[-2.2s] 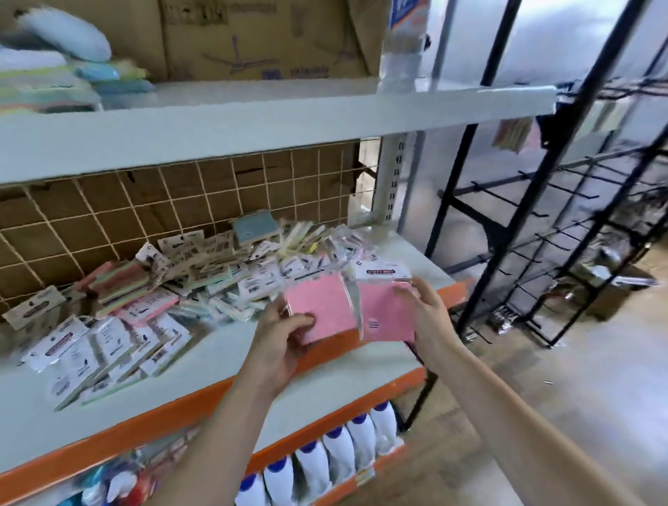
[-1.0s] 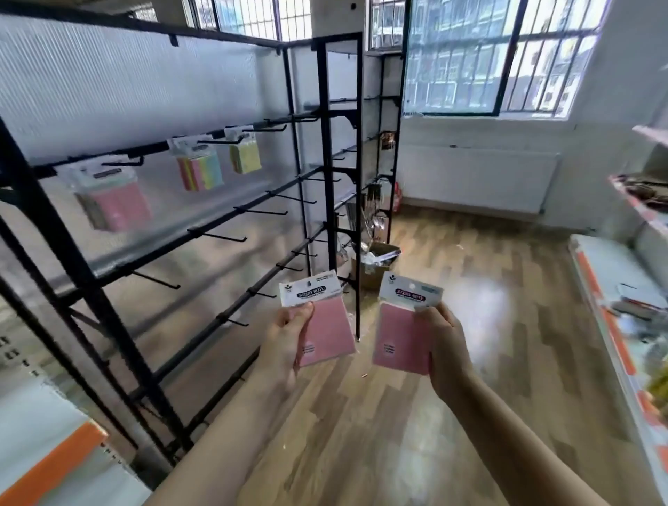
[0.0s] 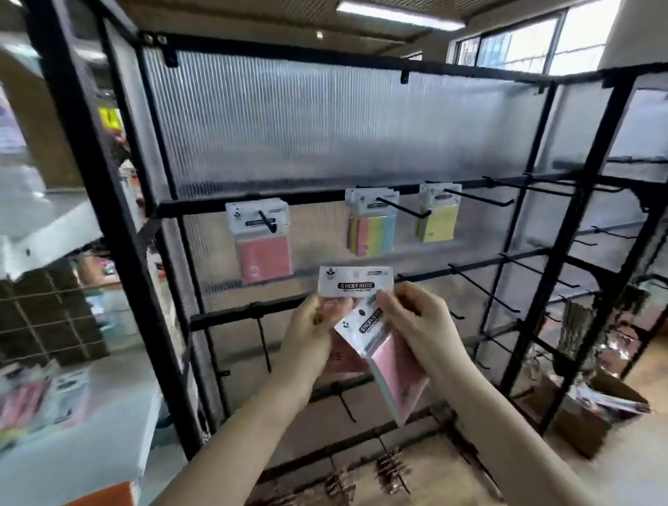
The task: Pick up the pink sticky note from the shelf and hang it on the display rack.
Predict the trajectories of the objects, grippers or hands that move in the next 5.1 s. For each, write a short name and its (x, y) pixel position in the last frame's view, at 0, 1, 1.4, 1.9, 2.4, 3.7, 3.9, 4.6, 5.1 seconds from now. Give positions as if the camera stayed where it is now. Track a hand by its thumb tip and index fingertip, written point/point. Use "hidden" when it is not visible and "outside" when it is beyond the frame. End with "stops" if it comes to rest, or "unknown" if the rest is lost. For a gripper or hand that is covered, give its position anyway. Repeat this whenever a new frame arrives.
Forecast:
pink sticky note pack: (350, 313) (265, 246) (265, 239) hidden hidden hidden hidden hidden hidden
pink sticky note pack: (388, 357) (302, 284) (303, 285) (287, 255) (286, 266) (270, 255) (270, 255) (270, 255) hidden
left hand: (356, 295)/(356, 296) (262, 224)/(241, 235) (228, 243)/(219, 250) (270, 226)/(280, 238) (263, 235)/(274, 240) (241, 302)/(240, 309) (247, 329)/(260, 326) outside outside
right hand: (377, 293)/(376, 308) (293, 232)/(302, 234) (301, 232)/(304, 256) (291, 210)/(303, 237) (285, 219)/(305, 245) (301, 303)/(300, 308) (300, 316)/(295, 321) (106, 463)/(109, 470) outside

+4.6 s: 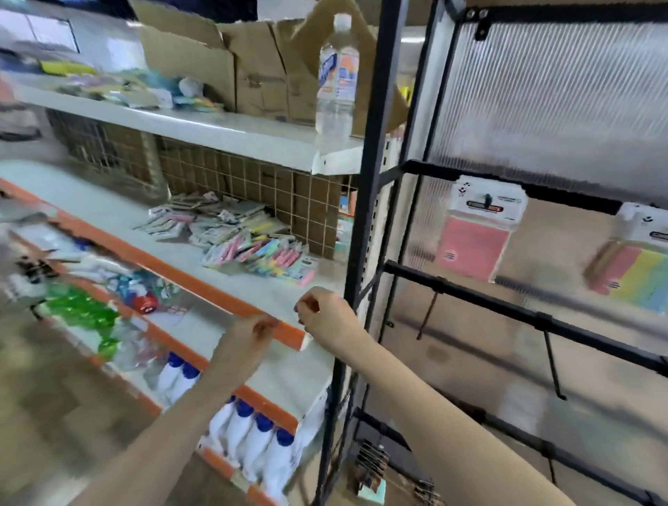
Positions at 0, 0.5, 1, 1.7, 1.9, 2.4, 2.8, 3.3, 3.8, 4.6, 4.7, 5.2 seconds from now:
pink sticky note pack: hidden hidden hidden (149, 216) (149, 216) (160, 222) (149, 215) (142, 214) (145, 212) (170, 255) (178, 269) (196, 357)
pink sticky note pack: hidden hidden hidden (165, 234) (165, 234) (167, 233) (160, 226) (161, 227) (162, 217) (197, 279) (193, 302) (158, 431)
left hand: (269, 329)/(279, 329) (136, 314)/(150, 312) (94, 291)/(109, 286) (126, 239)/(135, 232) (138, 233)/(147, 223) (148, 240)/(161, 229) (145, 227)/(149, 219) (142, 209)/(140, 213) (137, 226)/(148, 219) (167, 234)/(185, 256) (177, 244)/(193, 267) (204, 330)/(209, 338)
right hand: (301, 303)/(300, 310) (187, 285)/(190, 291) (146, 261)/(150, 266) (157, 237)/(169, 231) (168, 243)/(180, 230) (158, 239)/(182, 230) (165, 228)/(172, 233) (178, 224)/(171, 230) (153, 228)/(171, 226) (201, 280)/(212, 278) (200, 301)/(210, 296) (170, 440)/(187, 413)

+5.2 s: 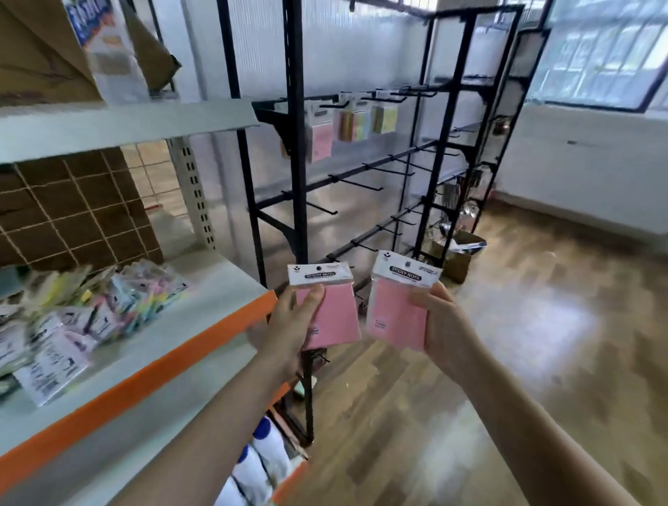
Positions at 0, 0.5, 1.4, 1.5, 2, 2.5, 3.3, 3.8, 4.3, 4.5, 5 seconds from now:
pink sticky note pack: (327, 308) (395, 217) (348, 133) (347, 132) (333, 125) (349, 106) hidden hidden hidden hidden hidden
pink sticky note pack: (401, 304) (429, 236) (367, 144) (367, 139) (354, 142) (369, 119) (355, 128) (329, 132) (312, 131) stops
left hand: (319, 284)/(318, 291) (404, 199)/(400, 199) (349, 98)/(349, 119) (347, 95)/(347, 111) (334, 105)/(321, 110) (339, 93)/(338, 103) (342, 100)/(343, 104) (323, 103)/(295, 112) (302, 109)/(289, 130) (304, 147)/(306, 160) (330, 202)/(327, 202)
right hand: (405, 298)/(400, 276) (428, 200)/(421, 206) (364, 115)/(365, 126) (361, 111)/(367, 122) (344, 115)/(346, 117) (367, 98)/(371, 92) (344, 110)/(347, 114) (327, 121)/(330, 118) (314, 137)/(319, 142) (320, 169)/(322, 174) (333, 193)/(331, 200)

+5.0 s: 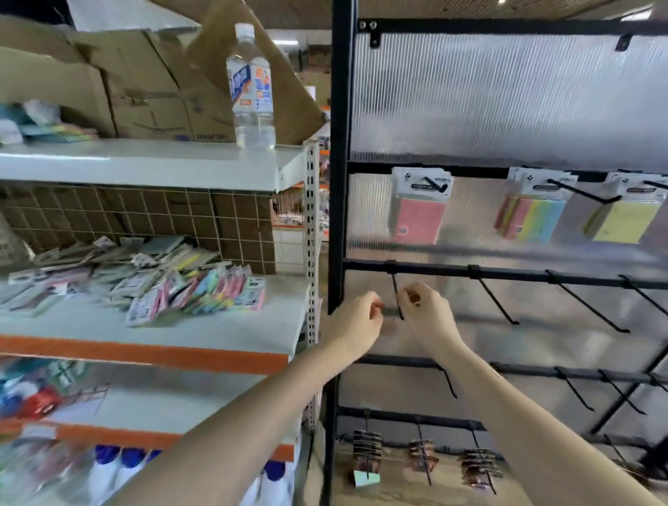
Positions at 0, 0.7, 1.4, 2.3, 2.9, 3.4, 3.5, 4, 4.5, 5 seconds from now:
pink sticky note pack: hidden outside outside (3, 285) outside outside outside (32, 278) (123, 389) (282, 483)
pink sticky note pack: hidden (18, 294) (18, 294) (17, 283) (23, 290) (0, 283) (1, 288) (67, 270) (140, 389) outside
left hand: (378, 304)/(382, 301) (108, 382)/(121, 378) outside/(4, 319) (7, 292)/(4, 291) outside outside outside (16, 279)/outside (117, 373)/(126, 371) (255, 478)/(293, 491)
right hand: (402, 294)/(399, 301) (181, 335)/(186, 353) (70, 283)/(82, 291) (18, 286)/(28, 284) (1, 318)/(27, 295) outside/(9, 296) (14, 287)/(7, 298) (77, 281)/(84, 277) (138, 389)/(152, 395) outside

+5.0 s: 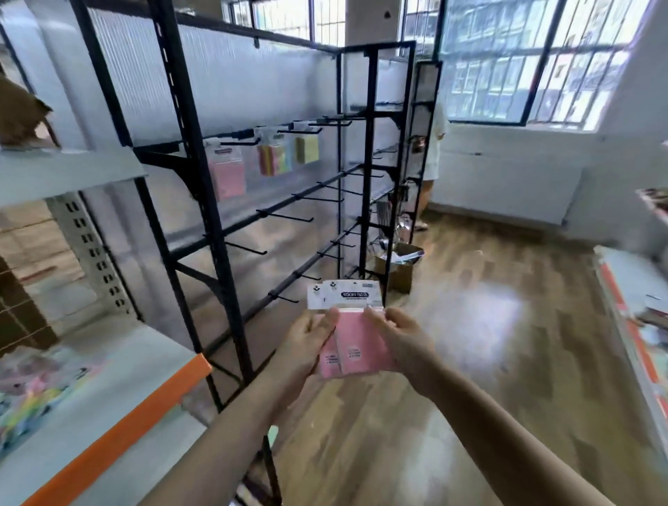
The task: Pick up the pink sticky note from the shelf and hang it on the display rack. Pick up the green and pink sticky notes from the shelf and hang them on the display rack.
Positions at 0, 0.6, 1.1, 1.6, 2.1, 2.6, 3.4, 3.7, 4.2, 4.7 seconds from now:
pink sticky note pack: (328, 334) (330, 216) (307, 189) (266, 168) (254, 170) (232, 167) hidden hidden hidden hidden
pink sticky note pack: (360, 330) (370, 219) (336, 187) (297, 168) (286, 168) (270, 177) (275, 158) (254, 166) (237, 169) (235, 174)
left hand: (338, 309)/(340, 321) (324, 195)/(331, 200) (308, 165)/(307, 175) (256, 133)/(266, 144) (248, 141)/(260, 144) (220, 145)/(196, 149) (252, 142)/(253, 151) (230, 156)/(208, 153) (216, 163)/(205, 178) (255, 230)/(251, 230)
right hand: (364, 306)/(363, 319) (373, 212)/(370, 204) (312, 163)/(308, 176) (268, 141)/(272, 156) (255, 145)/(264, 158) (248, 151)/(251, 158) (257, 138)/(269, 150) (247, 151)/(252, 153) (241, 159)/(244, 171) (278, 222)/(279, 227)

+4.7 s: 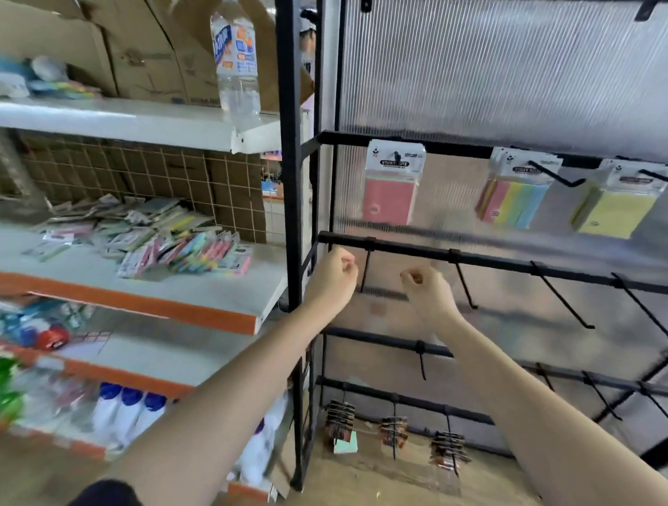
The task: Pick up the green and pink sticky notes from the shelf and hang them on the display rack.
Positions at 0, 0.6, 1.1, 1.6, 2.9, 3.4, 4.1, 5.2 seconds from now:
green sticky note pack: (48, 248) (48, 248) (48, 248) (48, 248) (37, 236) (10, 220) (27, 238) (139, 338)
pink sticky note pack: hidden hidden (60, 209) (60, 209) (69, 212) (59, 213) (63, 224) (165, 387)
left hand: (349, 261)/(354, 258) (185, 308)/(195, 311) outside outside (35, 252)/(44, 240) (7, 224)/(21, 221) (35, 229)/(40, 227) (158, 316)/(157, 314)
right hand: (405, 273)/(403, 281) (214, 285)/(217, 288) (47, 291)/(61, 296) (21, 265)/(27, 268) (66, 226)/(77, 211) (58, 219)/(69, 209) (50, 233)/(78, 218) (165, 359)/(165, 364)

